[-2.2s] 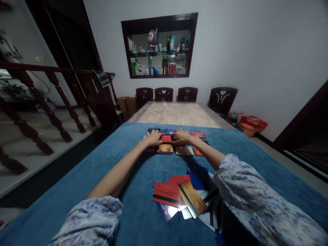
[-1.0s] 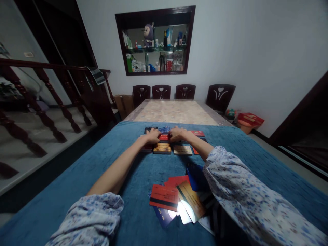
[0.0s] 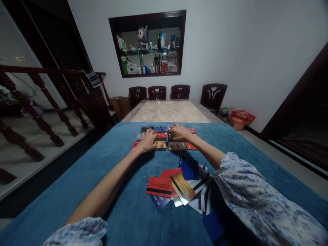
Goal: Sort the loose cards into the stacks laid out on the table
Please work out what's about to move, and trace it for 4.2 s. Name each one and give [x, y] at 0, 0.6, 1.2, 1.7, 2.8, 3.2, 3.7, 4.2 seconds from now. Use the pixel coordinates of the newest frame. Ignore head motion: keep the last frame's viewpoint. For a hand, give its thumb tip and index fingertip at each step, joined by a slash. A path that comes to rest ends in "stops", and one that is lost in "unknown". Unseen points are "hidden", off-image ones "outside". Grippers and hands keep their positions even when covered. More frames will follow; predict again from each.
blue bank card: [190, 169] [190, 169] [190, 169] [186, 165] [187, 162] [186, 160] [186, 155] [184, 154]
left hand: [157, 142]/[160, 138] [171, 156]/[173, 153] [192, 174]/[188, 164] [181, 168]/[184, 166] [188, 171]/[180, 168] [186, 167]/[180, 169] [177, 158]/[178, 163] [174, 159]/[182, 150]
right hand: [171, 138]/[169, 136] [187, 152]/[181, 151] [200, 164]/[183, 160] [199, 166]/[186, 159] [198, 164]/[186, 159] [197, 161]/[188, 160] [194, 154]/[188, 154] [193, 155]/[187, 149]

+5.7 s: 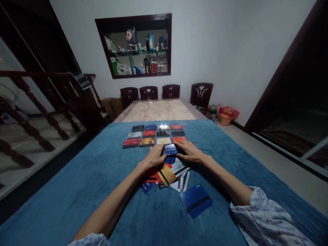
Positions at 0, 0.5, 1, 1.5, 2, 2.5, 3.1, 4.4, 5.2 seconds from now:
blue bank card: [170, 149] [171, 150] [171, 151] [168, 148] [160, 138] [152, 128] stops
left hand: [165, 156]/[167, 146] [166, 157]/[167, 150] [165, 158]/[167, 151] [162, 155]/[163, 149] [155, 144]/[156, 140] [150, 134]/[150, 131] [148, 130]/[148, 128] stops
right hand: [177, 155]/[173, 145] [177, 156]/[173, 147] [177, 157]/[173, 148] [175, 154]/[171, 145] [166, 144]/[164, 137] [160, 134]/[158, 129] [159, 129]/[156, 127] [158, 130]/[154, 128] [157, 131]/[155, 128]

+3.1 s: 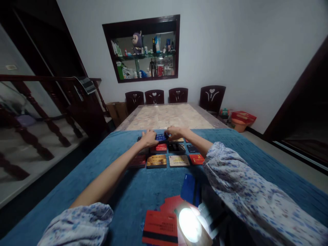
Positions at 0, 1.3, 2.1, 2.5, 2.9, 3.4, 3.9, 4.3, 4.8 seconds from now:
left hand: [157, 142]/[157, 139] [156, 143]/[157, 140] [155, 143]/[156, 141] [157, 143]/[157, 139] [158, 139]/[159, 135] [160, 140]/[162, 141] [158, 158]/[161, 158] [152, 181]/[158, 180] [151, 210]/[154, 213]
right hand: [170, 140]/[166, 137] [168, 141]/[163, 137] [167, 142]/[165, 138] [168, 142]/[164, 138] [168, 142]/[163, 135] [167, 143]/[164, 140] [167, 158]/[166, 159] [173, 176]/[172, 178] [177, 213]/[174, 207]

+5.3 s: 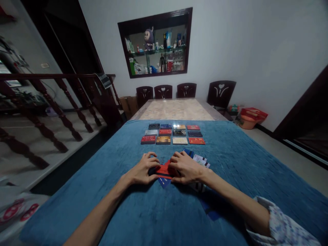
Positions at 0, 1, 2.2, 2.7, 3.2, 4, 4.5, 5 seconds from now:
red card with magnetic stripe: [163, 171] [163, 170] [162, 161] [162, 160] [162, 158] [164, 157] [164, 147] [165, 133]
left hand: [159, 177]/[161, 171] [157, 174]/[159, 172] [155, 160]/[157, 160] [154, 162]/[160, 154] [156, 165]/[160, 151] [158, 163]/[162, 152] [158, 152]/[162, 144] [160, 138]/[162, 133]
right hand: [171, 182]/[172, 171] [172, 177]/[172, 173] [172, 161]/[167, 157] [172, 161]/[165, 153] [172, 162]/[167, 151] [172, 163]/[169, 153] [171, 153]/[169, 145] [171, 138]/[172, 134]

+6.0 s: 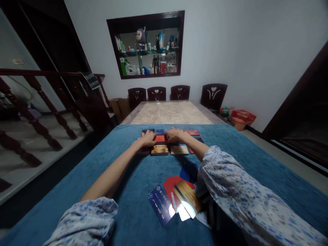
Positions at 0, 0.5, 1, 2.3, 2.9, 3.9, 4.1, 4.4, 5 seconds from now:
blue bank card: [189, 172] [189, 172] [189, 172] [189, 172] [189, 172] [194, 172] [193, 171] [192, 169] [189, 162]
left hand: [154, 143]/[157, 139] [154, 143]/[156, 140] [154, 143]/[156, 139] [157, 153]/[160, 154] [183, 170]/[180, 171] [189, 174]/[184, 172] [187, 174]/[183, 173] [183, 171]/[184, 172] [174, 163]/[181, 160]
right hand: [168, 143]/[167, 139] [169, 142]/[167, 140] [168, 144]/[168, 138] [192, 153]/[191, 156] [197, 168]/[187, 161] [198, 170]/[188, 162] [198, 170]/[187, 163] [193, 165]/[187, 164] [194, 161]/[188, 155]

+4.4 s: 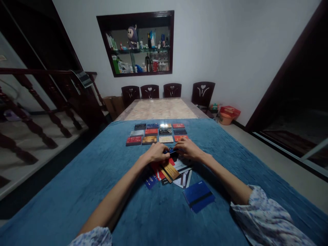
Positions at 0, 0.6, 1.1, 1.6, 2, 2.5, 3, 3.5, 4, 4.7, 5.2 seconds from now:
blue bank card: [172, 150] [170, 145] [170, 148] [170, 148] [170, 146] [170, 147] [167, 145] [161, 138] [154, 128] [153, 124] [153, 125]
left hand: [168, 155]/[169, 156] [161, 150]/[167, 147] [161, 152]/[167, 145] [161, 152]/[166, 144] [163, 153]/[166, 142] [164, 152]/[167, 143] [160, 151]/[164, 143] [154, 144]/[158, 137] [150, 133]/[152, 128] [148, 129]/[150, 126] [148, 130]/[150, 127]
right hand: [177, 151]/[172, 150] [177, 147]/[172, 143] [178, 153]/[172, 144] [178, 153]/[173, 142] [177, 152]/[173, 141] [177, 151]/[174, 142] [173, 151]/[170, 142] [167, 143]/[165, 136] [160, 133]/[160, 129] [158, 128]/[158, 125] [158, 130]/[158, 127]

